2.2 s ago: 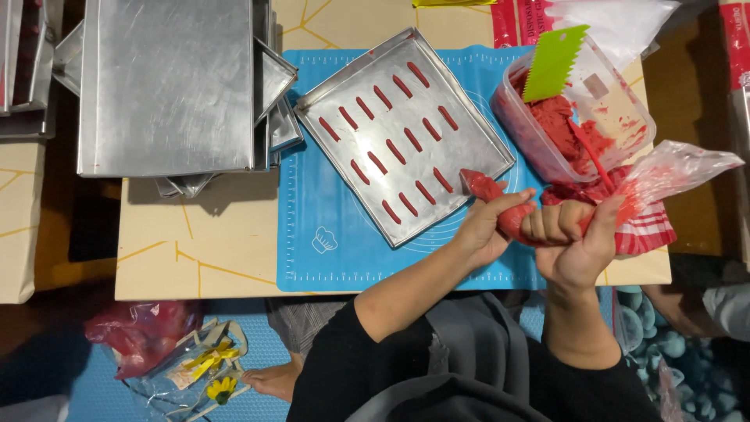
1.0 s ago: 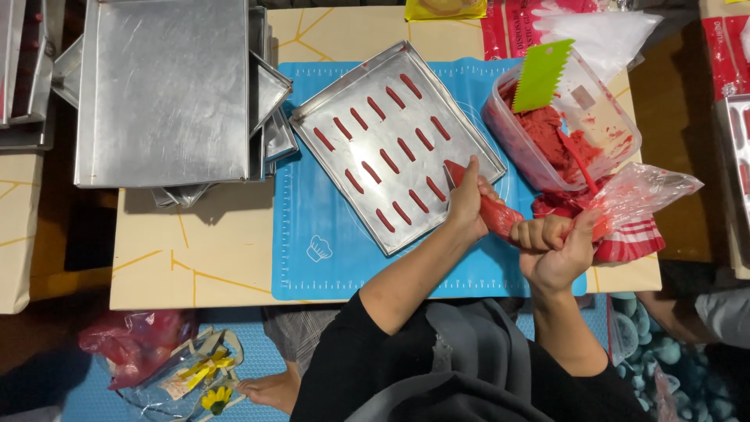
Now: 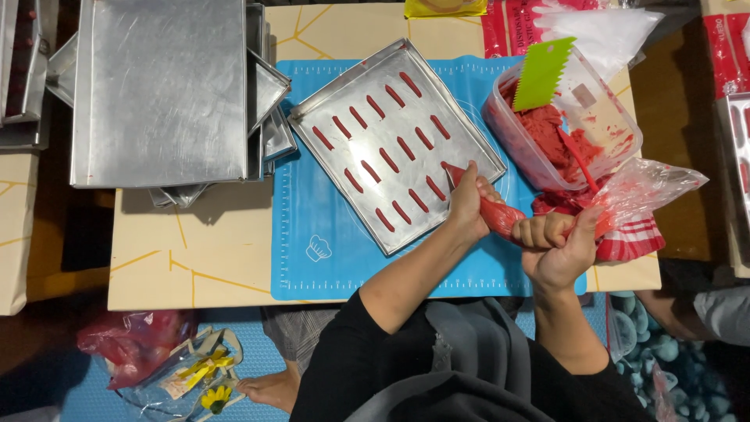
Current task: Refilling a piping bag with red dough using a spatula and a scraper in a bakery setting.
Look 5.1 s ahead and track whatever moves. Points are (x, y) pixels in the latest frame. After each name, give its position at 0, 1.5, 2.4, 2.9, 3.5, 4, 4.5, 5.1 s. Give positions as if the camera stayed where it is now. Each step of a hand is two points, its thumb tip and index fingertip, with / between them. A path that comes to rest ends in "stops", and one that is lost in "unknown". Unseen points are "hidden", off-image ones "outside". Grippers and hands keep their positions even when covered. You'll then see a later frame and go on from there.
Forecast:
piping bag of red dough: (539, 227) (551, 238) (557, 247) (562, 219) (583, 226) (564, 207) (563, 208) (565, 213)
left hand: (468, 160)/(473, 187) (478, 171)/(481, 198) (484, 180)/(488, 206) (482, 176)/(488, 194) (493, 168)/(511, 175) (478, 154)/(488, 163) (477, 151)/(488, 163) (478, 156)/(491, 169)
right hand: (609, 213)/(566, 251) (617, 225)/(577, 265) (625, 236)/(585, 275) (624, 193)/(581, 238) (670, 219)/(615, 251) (635, 194)/(587, 229) (631, 194)/(584, 230) (636, 199)/(587, 235)

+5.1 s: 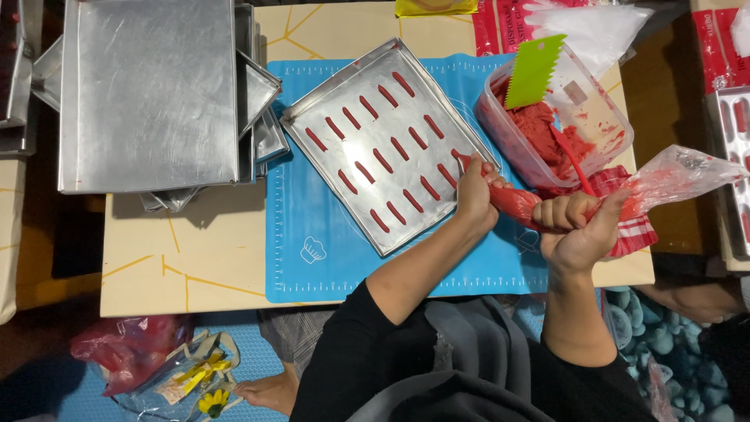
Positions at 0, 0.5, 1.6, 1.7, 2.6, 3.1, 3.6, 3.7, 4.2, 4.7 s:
piping bag of red dough: (562, 211) (564, 217) (576, 232) (576, 231) (573, 216) (594, 236) (605, 240) (622, 230) (674, 81) (583, 47)
left hand: (475, 153)/(488, 167) (478, 156)/(488, 173) (489, 168)/(498, 189) (490, 170)/(499, 189) (493, 169)/(497, 178) (535, 200)/(531, 179) (547, 208)/(536, 185) (557, 202)/(553, 191) (478, 202)/(481, 178) (311, 212)/(318, 215)
right hand: (634, 197)/(585, 233) (637, 204)/(587, 239) (653, 222)/(602, 257) (654, 223)/(603, 258) (648, 196)/(596, 232) (699, 241)/(636, 266) (724, 241)/(651, 269) outside/(695, 265) outside outside

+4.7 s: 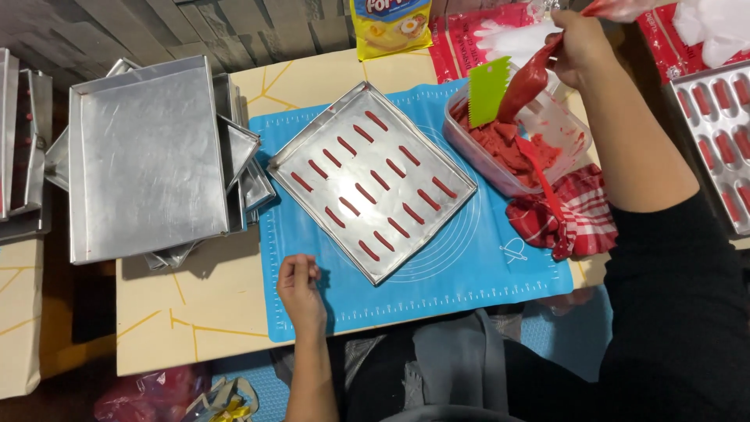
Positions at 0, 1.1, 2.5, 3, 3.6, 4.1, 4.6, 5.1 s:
piping bag of red dough: (537, 70) (515, 79) stops
red spatula: (541, 178) (537, 179) (608, 169) (496, 192) (488, 193) (521, 186) (590, 151) (598, 169)
left hand: (303, 258)/(309, 260) (309, 252)/(306, 245) (336, 254)/(313, 238) stops
right hand: (562, 9)/(556, 19) (541, 208)/(540, 180) (643, 169)/(660, 167) (514, 188)/(524, 178) (500, 185)/(508, 181) (549, 178)/(564, 170) (632, 150)/(646, 157) (628, 175)/(647, 177)

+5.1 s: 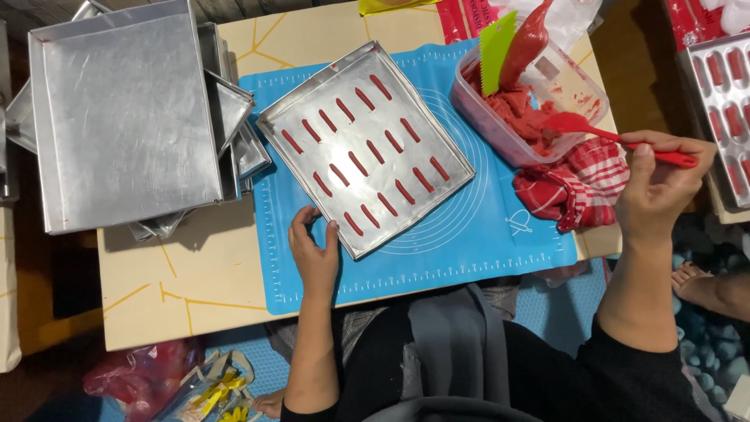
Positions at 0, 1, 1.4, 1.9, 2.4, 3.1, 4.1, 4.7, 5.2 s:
red spatula: (619, 138) (480, 179) (469, 187) (478, 182) (455, 192) (458, 196) (440, 205) (416, 217) (435, 205)
right hand: (647, 145)/(669, 148) (492, 170)/(502, 171) (476, 185)/(487, 183) (489, 175)/(499, 177) (459, 193)/(469, 191) (467, 196)/(477, 195) (439, 207)/(447, 203) (416, 220)/(425, 215) (435, 209)/(445, 206)

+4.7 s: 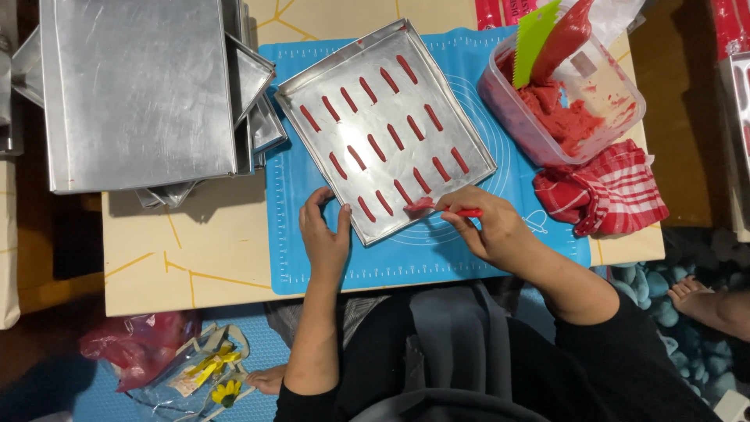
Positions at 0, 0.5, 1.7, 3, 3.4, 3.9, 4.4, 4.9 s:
red spatula: (443, 209) (463, 199) (594, 168) (602, 160) (599, 167) stops
right hand: (441, 212)/(452, 208) (463, 203)/(474, 200) (650, 167)/(657, 164) (600, 179)/(604, 167) (620, 185)/(640, 168) (545, 187)/(553, 197) (647, 152)/(631, 157) (652, 102)/(641, 104)

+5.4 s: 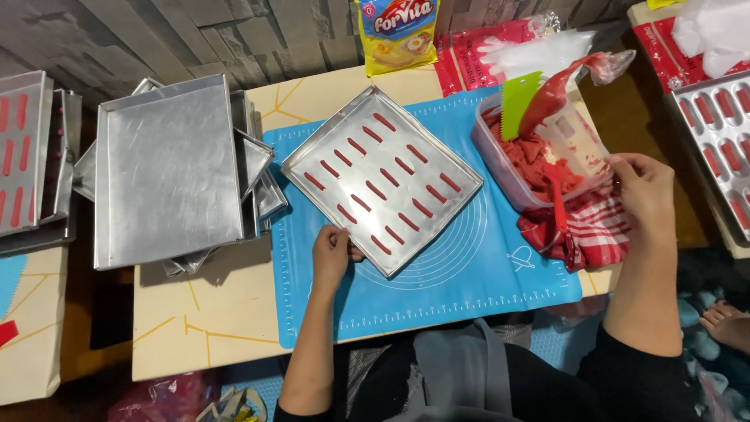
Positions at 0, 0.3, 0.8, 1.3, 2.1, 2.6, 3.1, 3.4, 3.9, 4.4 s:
metal tray with red dough strips: (382, 181) (376, 162) (375, 133) (374, 128) (368, 127) stops
large empty metal tray: (166, 171) (166, 171) (166, 171) (166, 171) (166, 171) (170, 162) (170, 160) (155, 140) (320, 171) (408, 226)
left hand: (345, 229)/(348, 234) (358, 215)/(360, 220) (386, 187)/(390, 190) (395, 176)/(401, 179) (203, 180)/(206, 175) (100, 199)/(94, 194) (85, 195)/(80, 187) (70, 196)/(69, 184) (255, 244)/(254, 227) (352, 286)/(349, 273)
right hand: (615, 160)/(607, 161) (621, 162)/(614, 163) (620, 163)/(613, 164) (621, 161)/(612, 163) (618, 154)/(610, 154) (614, 155)/(608, 156) (613, 157)/(606, 159) (621, 164)/(609, 169) (585, 238)/(588, 253) (502, 257)/(496, 250)

